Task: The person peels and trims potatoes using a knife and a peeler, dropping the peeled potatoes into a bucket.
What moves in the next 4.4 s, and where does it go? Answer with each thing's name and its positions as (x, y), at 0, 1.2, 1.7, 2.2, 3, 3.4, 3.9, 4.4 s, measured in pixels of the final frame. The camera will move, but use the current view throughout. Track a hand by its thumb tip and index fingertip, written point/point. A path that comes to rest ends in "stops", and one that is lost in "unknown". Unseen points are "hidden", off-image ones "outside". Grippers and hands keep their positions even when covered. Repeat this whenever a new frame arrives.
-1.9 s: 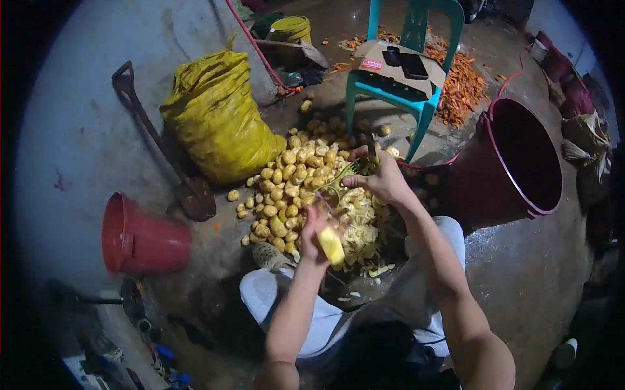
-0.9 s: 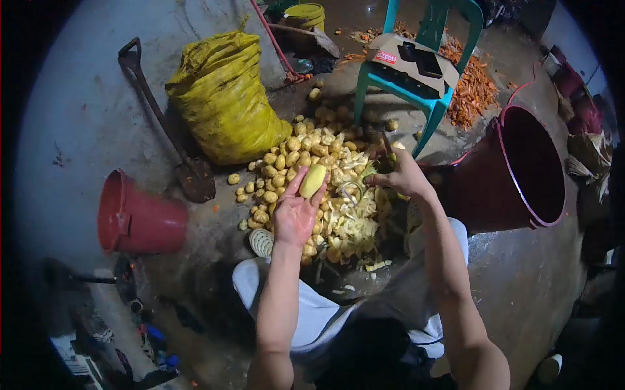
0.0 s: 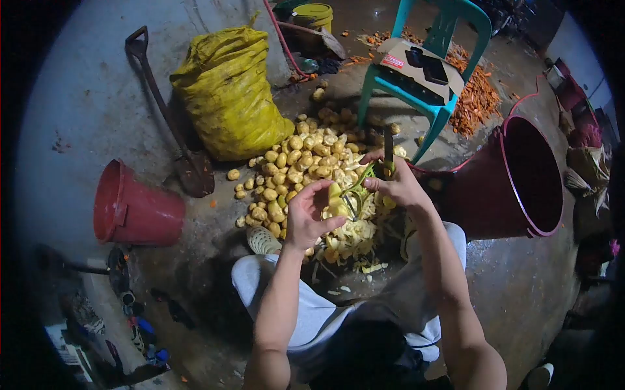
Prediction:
small elongated potato: (336, 202) (329, 209) (341, 213) (338, 208) (337, 209) (337, 202) (312, 188) (330, 192)
knife with yellow-green handle: (389, 154) (401, 149) (391, 155) (389, 161) (392, 159) (401, 149) stops
green Y-shaped peeler: (357, 190) (362, 179) (359, 188) (349, 199) (352, 191) (364, 181) (361, 172) (365, 180)
left hand: (342, 220)/(331, 183) (320, 228)/(331, 191) (336, 229)/(335, 193) (331, 226)/(328, 187) (330, 226)/(329, 184) (322, 221)/(323, 185) (294, 182)/(304, 172) (343, 205)/(325, 171)
right hand: (362, 184)/(365, 167) (368, 171)/(375, 154) (363, 178)/(370, 160) (357, 190)/(362, 167) (359, 190)/(364, 168) (368, 171)/(377, 152) (376, 165)/(385, 148) (376, 167)/(385, 153)

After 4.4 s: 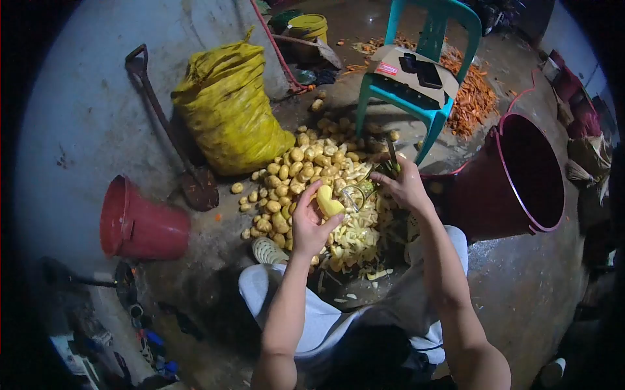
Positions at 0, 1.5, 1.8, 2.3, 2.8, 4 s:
small elongated potato: (328, 202) (336, 208) (337, 215) (324, 215) (325, 210) (317, 215)
knife with yellow-green handle: (393, 157) (382, 166) (384, 164) (392, 154) (391, 161) (370, 182)
green Y-shaped peeler: (361, 189) (349, 201) (353, 197) (357, 183) (351, 193) (332, 204)
left hand: (341, 214)/(322, 182) (335, 224)/(331, 190) (331, 230)/(331, 195) (315, 232)/(321, 194) (305, 227)/(322, 192) (311, 206)/(304, 197)
right hand: (371, 176)/(380, 161) (355, 188)/(358, 174) (360, 182)/(364, 170) (365, 170)/(372, 160) (358, 179)/(364, 165) (337, 206)/(346, 178)

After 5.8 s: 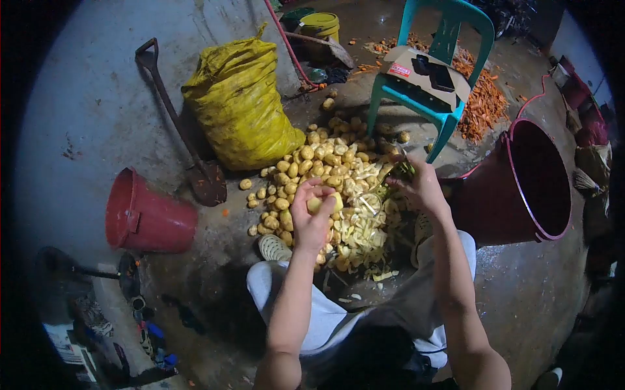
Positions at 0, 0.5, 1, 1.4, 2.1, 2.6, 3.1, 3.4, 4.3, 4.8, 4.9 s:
small elongated potato: (324, 204) (329, 203) (352, 213) (332, 203) (531, 153) hidden hidden hidden hidden hidden hidden
large round potato: hidden hidden hidden hidden hidden hidden hidden (451, 249) (447, 223) (400, 209) (396, 216)
knife with yellow-green handle: (406, 164) (407, 167) (390, 191) (428, 177) (492, 192) (492, 191) (493, 174) (491, 169) (495, 187) (429, 219) (408, 230)
green Y-shaped peeler: (394, 178) (404, 177) hidden hidden (492, 196) (494, 200) (492, 182) (489, 175) (484, 195) (441, 257) hidden
left hand: (325, 194)/(315, 180) (342, 202)/(325, 179) (356, 214)/(358, 181) (333, 189)/(329, 183) (502, 140)/(502, 138) (384, 227)/(382, 229) (428, 234)/(425, 233) (439, 250)/(436, 248) (446, 214)/(448, 216) (394, 190)/(403, 196) (385, 199)/(395, 205)
right hand: (390, 180)/(395, 161) (398, 183)/(402, 164) (403, 192)/(400, 179) (445, 190)/(441, 179) (489, 202)/(494, 188) (492, 205)/(494, 194) (492, 187)/(494, 178) (490, 179)/(492, 169) (488, 193)/(492, 181) (437, 225)/(435, 213) (421, 233)/(419, 222)

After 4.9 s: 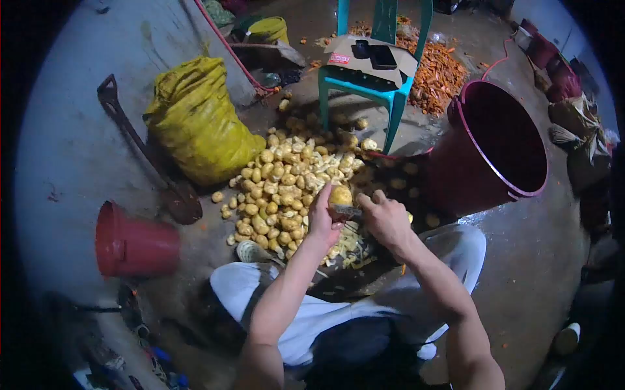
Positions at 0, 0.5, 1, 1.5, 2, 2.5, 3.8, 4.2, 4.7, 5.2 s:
large round potato: (340, 200) (329, 232) (321, 226) (295, 223) (329, 228) (359, 215) (364, 231) (363, 221) stops
knife with yellow-green handle: (355, 212) (361, 220) (378, 231) (354, 246) (345, 222) (359, 228) (381, 217) (369, 229) (377, 213) (367, 224)
left hand: (325, 184)/(338, 189) (312, 220)/(323, 227) (310, 212)/(322, 211) (283, 222)/(284, 205) (314, 207)/(329, 208) (343, 199)/(359, 205) (354, 248)/(367, 212) (357, 239)/(359, 201) (356, 244)/(363, 203) (356, 241)/(357, 200)
right hand: (369, 212)/(364, 201) (369, 223)/(365, 215) (372, 244)/(375, 227) (337, 230)/(340, 225) (318, 252)/(349, 228) (348, 236)/(372, 240) (356, 252)/(373, 226) (357, 237)/(378, 236) (355, 248)/(378, 226) (354, 242)/(376, 237)

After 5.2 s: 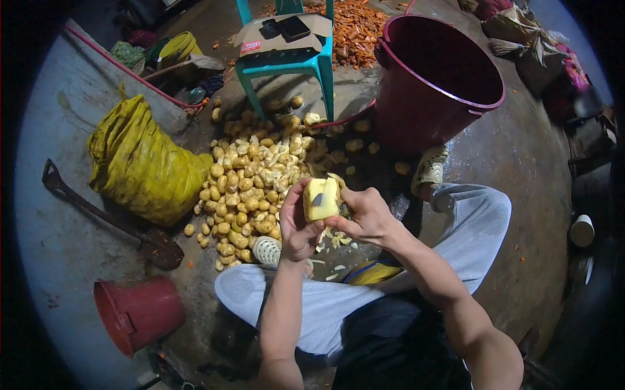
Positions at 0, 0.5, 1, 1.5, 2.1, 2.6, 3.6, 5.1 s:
large round potato: (321, 200) (323, 207) (318, 202) (321, 207) (320, 208) (314, 208) (325, 217) (325, 211)
knife with yellow-green handle: (330, 200) (337, 187) (331, 204) (339, 187) (333, 204) (339, 190) (337, 202) (337, 211)
left hand: (323, 224)/(309, 179) (325, 232)/(313, 183) (320, 228)/(305, 181) (323, 233)/(312, 183) (323, 234)/(307, 184) (318, 231)/(297, 184) (322, 246)/(313, 190) (324, 241)/(312, 191)
right hand: (324, 225)/(347, 209) (327, 240)/(346, 200) (325, 223)/(353, 211) (328, 235)/(351, 199) (327, 235)/(352, 211) (327, 228)/(352, 207) (329, 251)/(346, 214) (324, 238)/(347, 212)

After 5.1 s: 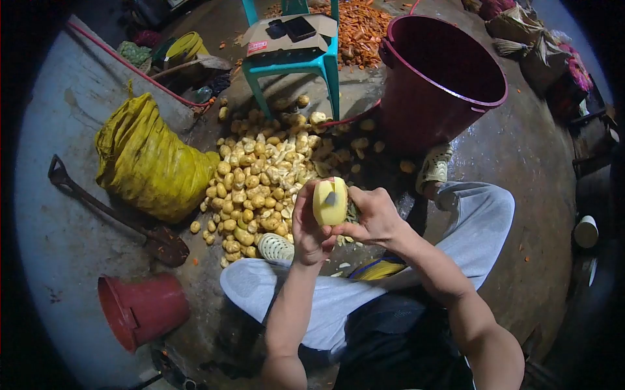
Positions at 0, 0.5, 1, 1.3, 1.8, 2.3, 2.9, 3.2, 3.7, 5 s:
large round potato: (330, 202) (328, 207) (335, 216) (328, 211) (325, 211) (330, 219) (319, 209) (325, 218) (319, 209) (316, 199)
knife with yellow-green handle: (342, 203) (342, 184) (343, 191) (340, 205) (340, 190) (341, 199) (342, 195) (340, 191) (336, 215) (364, 186)
left hand: (329, 230)/(318, 183) (325, 235)/(317, 180) (330, 244)/(330, 189) (327, 237)/(320, 185) (327, 236)/(311, 182) (329, 250)/(320, 190) (321, 234)/(307, 183) (324, 243)/(317, 189) (328, 238)/(304, 187) (298, 201)/(304, 193)
right hand: (329, 230)/(351, 205) (330, 238)/(347, 197) (334, 251)/(350, 207) (328, 246)/(346, 209) (329, 235)/(345, 202) (332, 253)/(349, 211) (329, 234)/(348, 204) (329, 251)/(350, 205) (326, 233)/(344, 211) (362, 165)/(359, 199)

